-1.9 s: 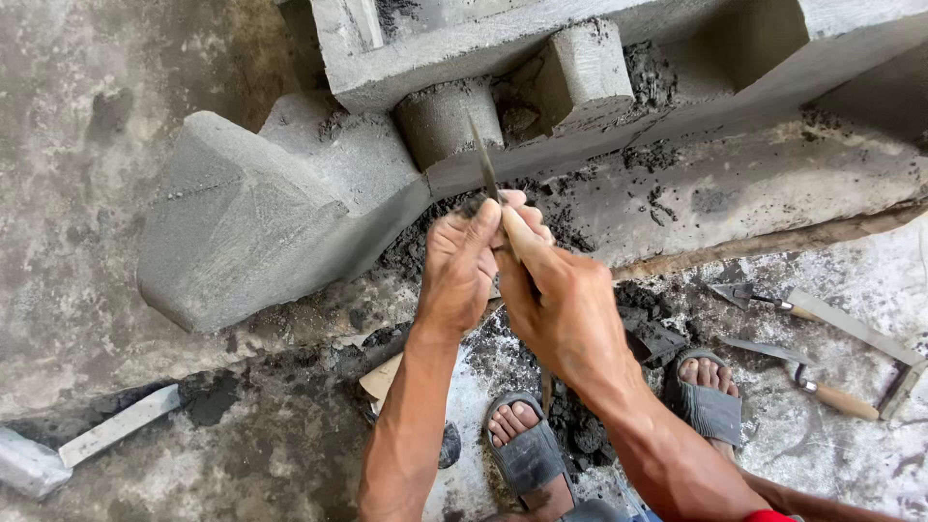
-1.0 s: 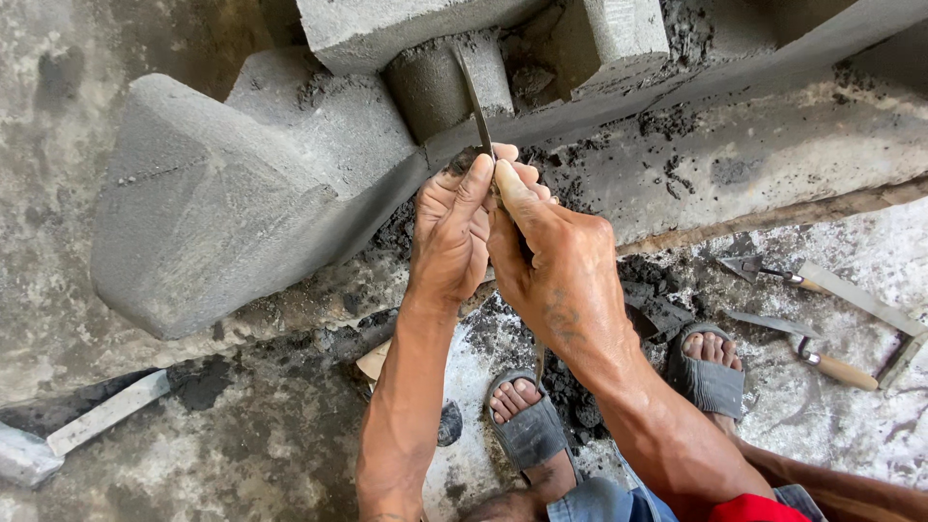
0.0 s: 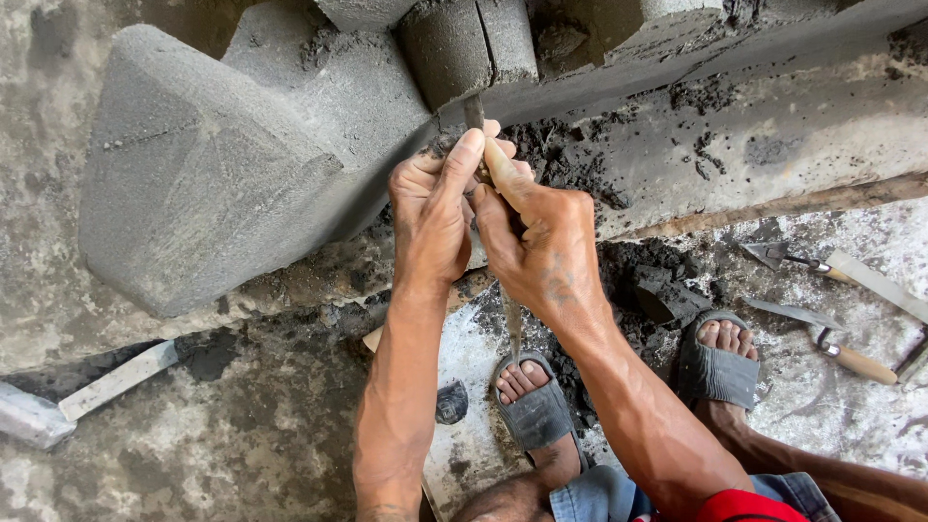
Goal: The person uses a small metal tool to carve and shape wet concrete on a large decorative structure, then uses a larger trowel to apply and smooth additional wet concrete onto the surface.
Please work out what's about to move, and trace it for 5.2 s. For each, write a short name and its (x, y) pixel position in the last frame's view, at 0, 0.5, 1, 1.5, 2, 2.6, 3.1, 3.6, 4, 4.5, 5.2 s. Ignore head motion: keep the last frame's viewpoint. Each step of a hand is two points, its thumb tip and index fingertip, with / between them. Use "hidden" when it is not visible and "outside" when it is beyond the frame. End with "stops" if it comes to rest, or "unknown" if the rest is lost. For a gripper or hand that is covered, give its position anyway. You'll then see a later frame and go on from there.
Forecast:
small metal carving knife: (477, 128) (448, 135) (541, 224) outside (855, 42) outside (534, 288) (509, 158) (524, 235) (449, 141) (464, 152)
left hand: (476, 140)/(495, 129) (443, 147)/(467, 135) (498, 228)/(524, 216) (485, 234)/(509, 235) (485, 279)/(489, 295) (528, 298)/(527, 288) (536, 259)/(550, 290) (512, 187)/(531, 196) (478, 194)/(518, 202) (453, 151)/(475, 152) (464, 163)/(491, 170)
right hand: (482, 192)/(484, 136) (458, 193)/(455, 135) (556, 292)/(555, 241) outside/(617, 38) (678, 66)/(660, 86) outside/(496, 11) (552, 351)/(582, 362) (517, 224)/(515, 157) (545, 314)/(536, 249) (470, 203)/(462, 155) (483, 221)/(472, 171)

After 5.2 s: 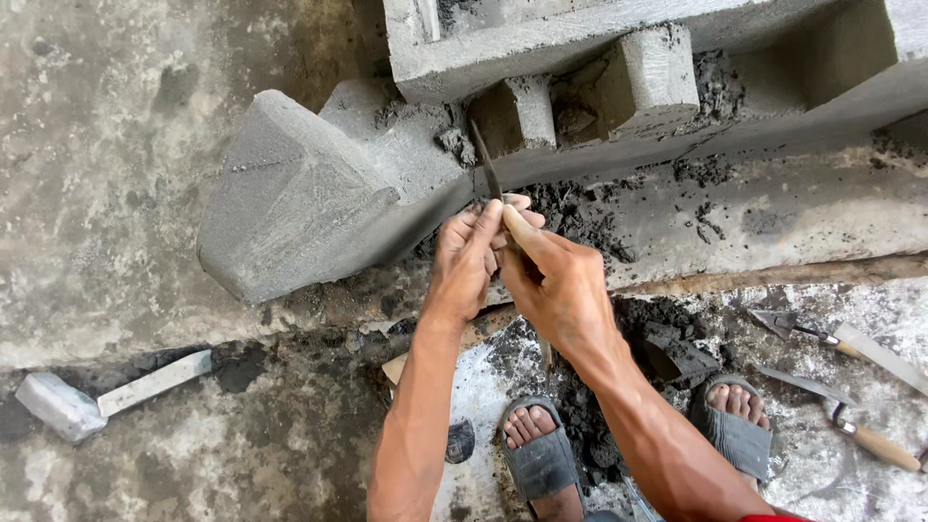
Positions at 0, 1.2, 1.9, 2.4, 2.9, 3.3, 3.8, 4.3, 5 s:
small metal carving knife: (497, 197) (485, 200) (548, 243) (528, 197) (541, 220) (511, 190) (525, 198) (488, 187) (582, 260)
left hand: (497, 206)/(519, 214) (491, 208)/(512, 211) (523, 221)/(544, 217) (523, 202)/(540, 206) (527, 208)/(550, 211) (510, 197)/(525, 196) (521, 205)/(544, 212) (491, 195)/(509, 194) (549, 279)/(512, 241)
right hand: (509, 253)/(503, 212) (504, 268)/(498, 222) (552, 295)/(544, 256) (538, 249)/(533, 207) (552, 269)/(542, 232) (519, 243)/(516, 201) (527, 253)/(526, 215) (504, 239)/(496, 202) (598, 311)/(594, 291)

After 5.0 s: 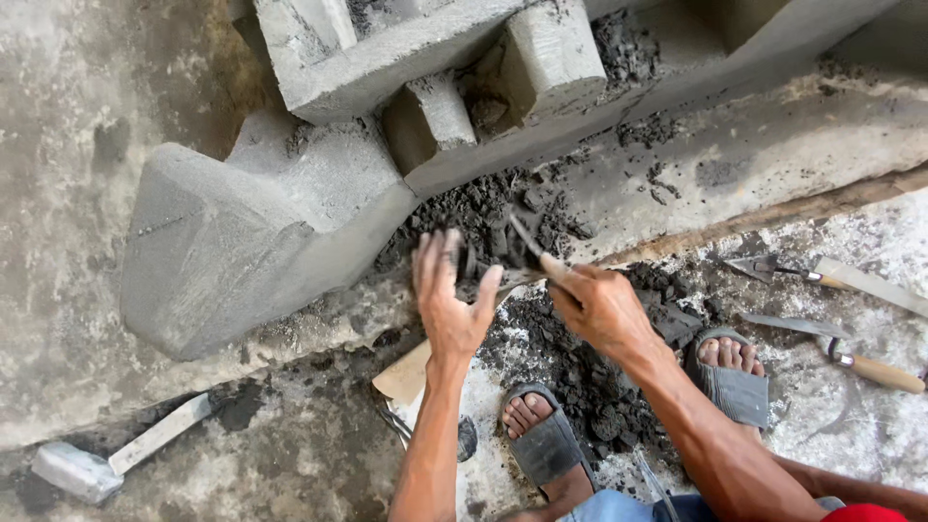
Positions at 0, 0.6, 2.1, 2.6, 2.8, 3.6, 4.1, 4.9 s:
small metal carving knife: (534, 246) (562, 331) (509, 283) (602, 166) (607, 157) (613, 144) (616, 140) (607, 145)
left hand: (498, 273)/(456, 241) (530, 291)/(552, 310) (493, 272)/(506, 271) (610, 202)/(609, 183) (615, 182)/(615, 163) (619, 162)/(620, 154) (622, 161)/(623, 154) (611, 159)/(613, 153)
right hand: (557, 294)/(552, 275) (598, 375)/(577, 333) (539, 319)/(524, 297) (616, 219)/(598, 192) (617, 209)/(606, 178) (624, 191)/(613, 154) (625, 191)/(616, 150) (612, 185)/(609, 141)

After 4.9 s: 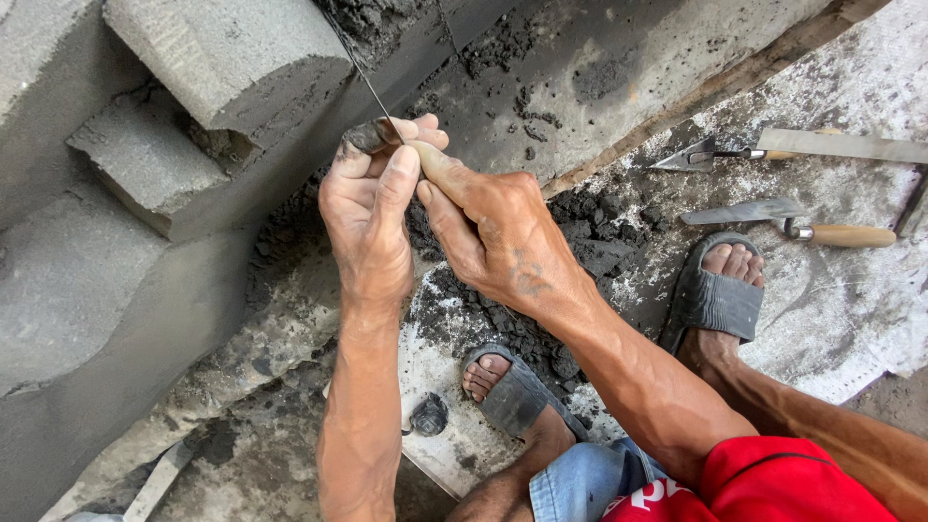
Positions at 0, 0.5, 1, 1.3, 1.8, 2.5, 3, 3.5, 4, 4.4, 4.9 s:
small metal carving knife: (396, 132) (398, 131) (389, 132) (387, 135) (390, 147) (386, 155) (459, 188) (478, 199) (443, 168) (432, 163) (429, 163)
left hand: (405, 155)/(415, 135) (410, 155)/(417, 136) (400, 155)/(409, 137) (400, 158)/(410, 141) (402, 173)/(408, 153) (399, 175)/(409, 163) (389, 140)/(402, 159) (352, 121)/(358, 157) (428, 161)/(436, 142) (418, 158)/(436, 140) (419, 161)/(443, 149)
right hand: (422, 189)/(397, 124) (429, 193)/(403, 137) (412, 191)/(394, 134) (411, 193)/(395, 136) (421, 207)/(406, 170) (416, 211)/(395, 176) (473, 225)/(450, 182) (500, 247)/(498, 194) (469, 211)/(447, 163) (462, 202)/(431, 145) (467, 207)/(432, 146)

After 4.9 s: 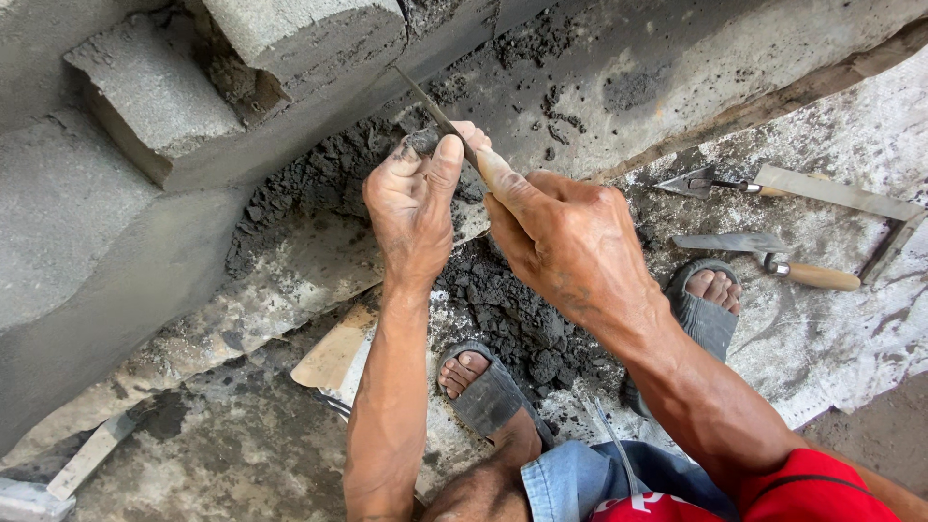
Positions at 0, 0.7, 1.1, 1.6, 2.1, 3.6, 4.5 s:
small metal carving knife: (463, 145) (468, 132) (477, 143) (489, 145) (495, 139) (523, 169) (468, 158)
left hand: (453, 142)/(475, 134) (455, 117)/(470, 104) (464, 117)/(476, 102) (479, 107)/(486, 118) (482, 102)/(492, 116) (515, 135)/(518, 150) (447, 147)/(469, 136)
right hand: (495, 197)/(472, 127) (485, 187)/(480, 128) (488, 186)/(486, 131) (500, 179)/(493, 128) (501, 169)/(497, 116) (546, 227)/(533, 192) (500, 204)/(481, 158)

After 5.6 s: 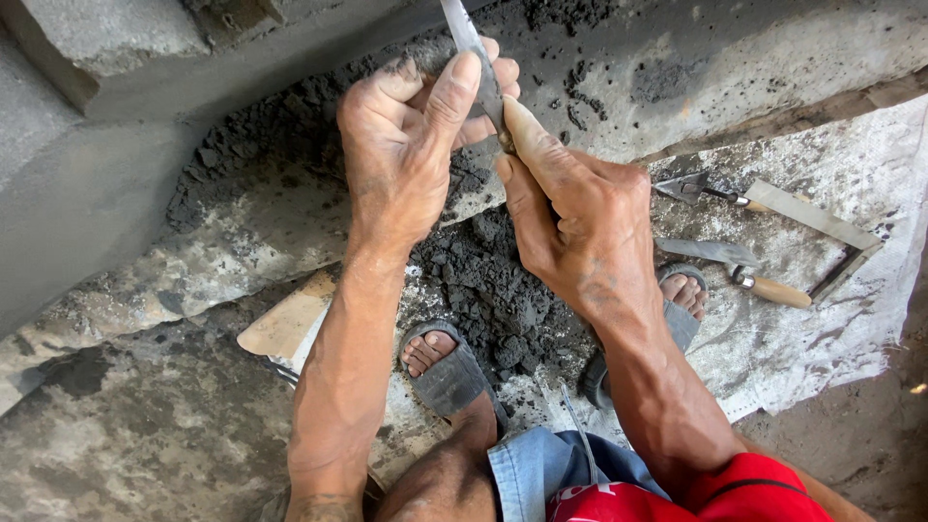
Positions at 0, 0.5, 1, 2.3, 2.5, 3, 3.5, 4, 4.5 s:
small metal carving knife: (490, 99) (503, 95) (521, 96) (546, 76) (550, 63) (560, 65) (667, 132) (702, 148) (428, 292)
left hand: (468, 61)/(494, 50) (488, 48)/(508, 46) (514, 45)/(521, 69) (537, 43)/(553, 41) (541, 35)/(556, 28) (549, 34)/(566, 22) (427, 176)/(399, 157) (525, 337)/(521, 287) (342, 267)/(379, 264)
right hand: (502, 165)/(509, 99) (511, 154)/(515, 93) (528, 148)/(524, 87) (549, 135)/(561, 70) (555, 122)/(564, 61) (573, 111)/(571, 51) (649, 183)/(657, 144) (731, 217)/(718, 204) (505, 337)/(462, 298)

